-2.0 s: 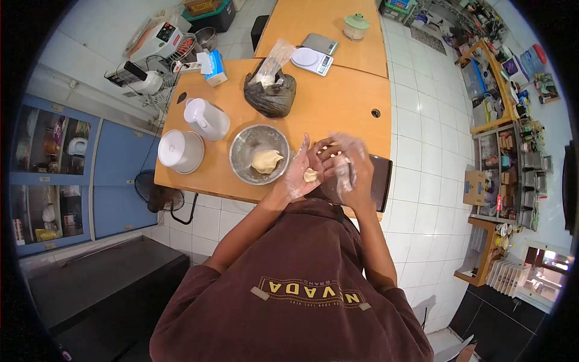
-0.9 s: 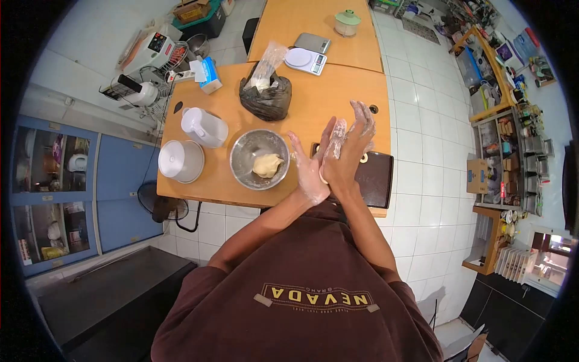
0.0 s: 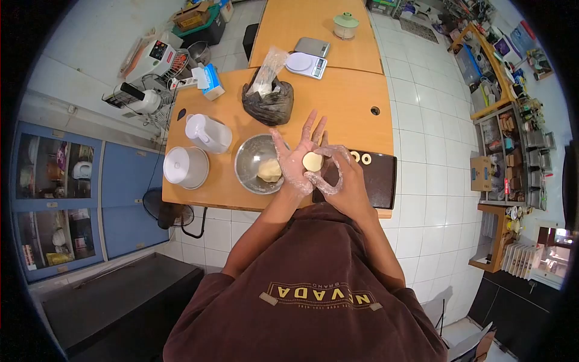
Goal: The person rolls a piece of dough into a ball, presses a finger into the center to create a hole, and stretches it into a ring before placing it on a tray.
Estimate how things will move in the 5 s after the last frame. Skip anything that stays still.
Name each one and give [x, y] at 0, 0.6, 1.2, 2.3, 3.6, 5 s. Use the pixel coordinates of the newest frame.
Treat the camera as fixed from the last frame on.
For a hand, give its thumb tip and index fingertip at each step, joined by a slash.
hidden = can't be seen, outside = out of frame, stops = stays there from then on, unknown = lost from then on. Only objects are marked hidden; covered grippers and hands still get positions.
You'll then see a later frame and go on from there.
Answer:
small piece of dough: [312, 162] [333, 151] [329, 157] [339, 168] [334, 168] [333, 177]
left hand: [268, 130]/[316, 113] [325, 160]/[327, 149] [327, 170]/[328, 148] [334, 176]/[337, 163] [327, 162]/[330, 151] [329, 181]/[332, 150]
right hand: [315, 174]/[321, 153] [337, 157]/[342, 148] [336, 164]/[337, 149] [338, 174]/[345, 163] [338, 177]/[342, 160] [339, 185]/[338, 169]

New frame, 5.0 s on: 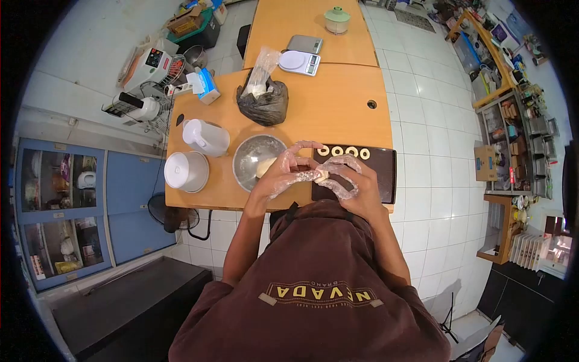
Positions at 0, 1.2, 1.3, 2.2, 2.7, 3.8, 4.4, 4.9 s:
small piece of dough: [322, 175] [324, 176] [326, 177] [270, 159] [230, 151] [196, 148] [202, 157] [204, 154]
left hand: [318, 179]/[321, 147] [316, 172]/[323, 163] [317, 171]/[323, 163] [264, 157]/[270, 153] [222, 150]/[230, 146] [193, 152]/[198, 144] [198, 154]/[206, 148] [196, 160]/[202, 148]
right hand: [328, 183]/[326, 166] [337, 182]/[333, 171] [338, 181]/[334, 170] [275, 167]/[271, 149] [237, 155]/[233, 142] [199, 154]/[200, 144] [210, 163]/[203, 152] [213, 162]/[210, 151]

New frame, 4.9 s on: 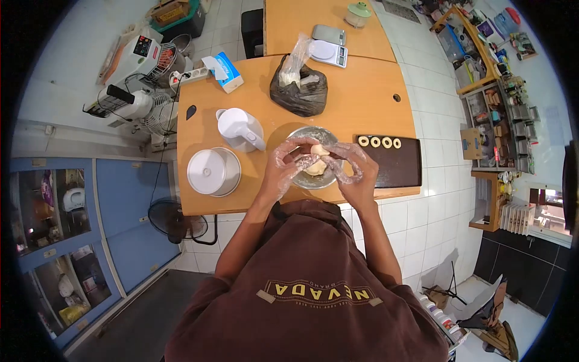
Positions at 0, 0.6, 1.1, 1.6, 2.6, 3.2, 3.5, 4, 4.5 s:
small piece of dough: [319, 150] [315, 157] [313, 157] [312, 162] [308, 167] [293, 176] [295, 177] [337, 165] [294, 181]
left hand: [313, 158]/[314, 143] [310, 156]/[314, 149] [310, 162]/[311, 151] [303, 156]/[309, 152] [282, 144]/[310, 135] [267, 135]/[314, 124] [263, 137]/[310, 123] [250, 138]/[300, 119] [254, 141]/[304, 124]
right hand: [329, 160]/[331, 147] [327, 166]/[326, 154] [326, 165]/[326, 153] [322, 170]/[322, 157] [316, 173]/[317, 161] [305, 188]/[303, 171] [307, 184]/[306, 170] [341, 170]/[329, 158] [303, 187]/[305, 176]

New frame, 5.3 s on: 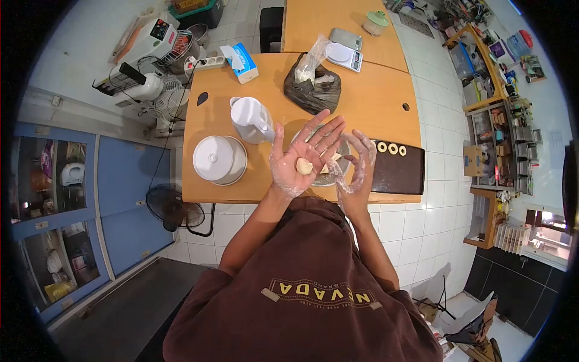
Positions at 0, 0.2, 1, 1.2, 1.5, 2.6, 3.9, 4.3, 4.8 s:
right hand: [330, 162]/[346, 137] [323, 162]/[350, 132] [302, 169]/[327, 137] [302, 169]/[326, 139] [301, 169]/[324, 138] [309, 154]/[342, 131] [310, 166]/[320, 144] [302, 168]/[344, 128] [301, 171]/[317, 143]

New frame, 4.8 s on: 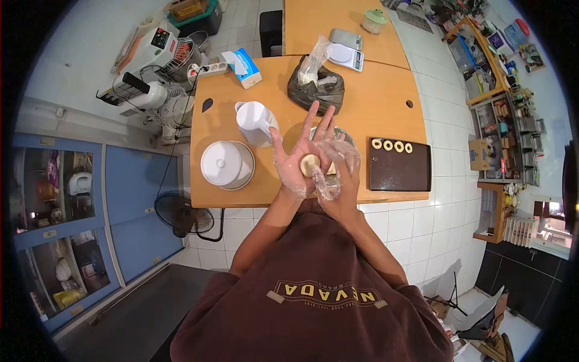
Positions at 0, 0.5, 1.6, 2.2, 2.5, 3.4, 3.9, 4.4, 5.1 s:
small piece of dough: [310, 165] [306, 165] [313, 160] [329, 145] [322, 150] [322, 151] [329, 154] [331, 151] [328, 160]
left hand: [264, 127]/[317, 104] [263, 134]/[311, 107] [282, 126]/[327, 111] [321, 145]/[327, 138] [316, 142]/[324, 131] [321, 149]/[324, 128] [323, 152]/[330, 132] [325, 151]/[331, 139] [312, 155]/[320, 147]
right hand: [309, 173]/[323, 144] [310, 176]/[315, 154] [323, 168]/[325, 153] [337, 151]/[341, 138] [324, 162]/[334, 132] [324, 162]/[331, 138] [340, 160]/[343, 147] [340, 155]/[348, 141] [339, 175]/[339, 148]

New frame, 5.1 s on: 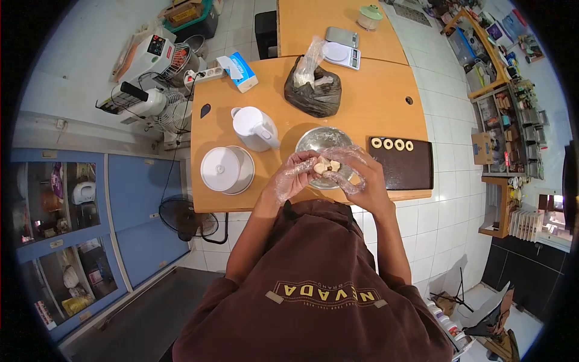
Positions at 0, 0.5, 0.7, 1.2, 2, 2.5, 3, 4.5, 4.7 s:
left hand: [306, 161]/[314, 152] [312, 163]/[319, 158] [314, 165]/[322, 159] [316, 164]/[322, 148] [315, 161]/[323, 151] [315, 162]/[322, 154] [319, 162]/[322, 149] [319, 167]/[320, 151] [318, 167]/[319, 152]
right hand: [333, 181]/[331, 155] [334, 182]/[333, 158] [333, 175]/[333, 159] [326, 176]/[334, 150] [330, 172]/[335, 151] [335, 174]/[333, 157] [338, 170]/[339, 154] [333, 168]/[337, 155] [334, 169]/[337, 158]

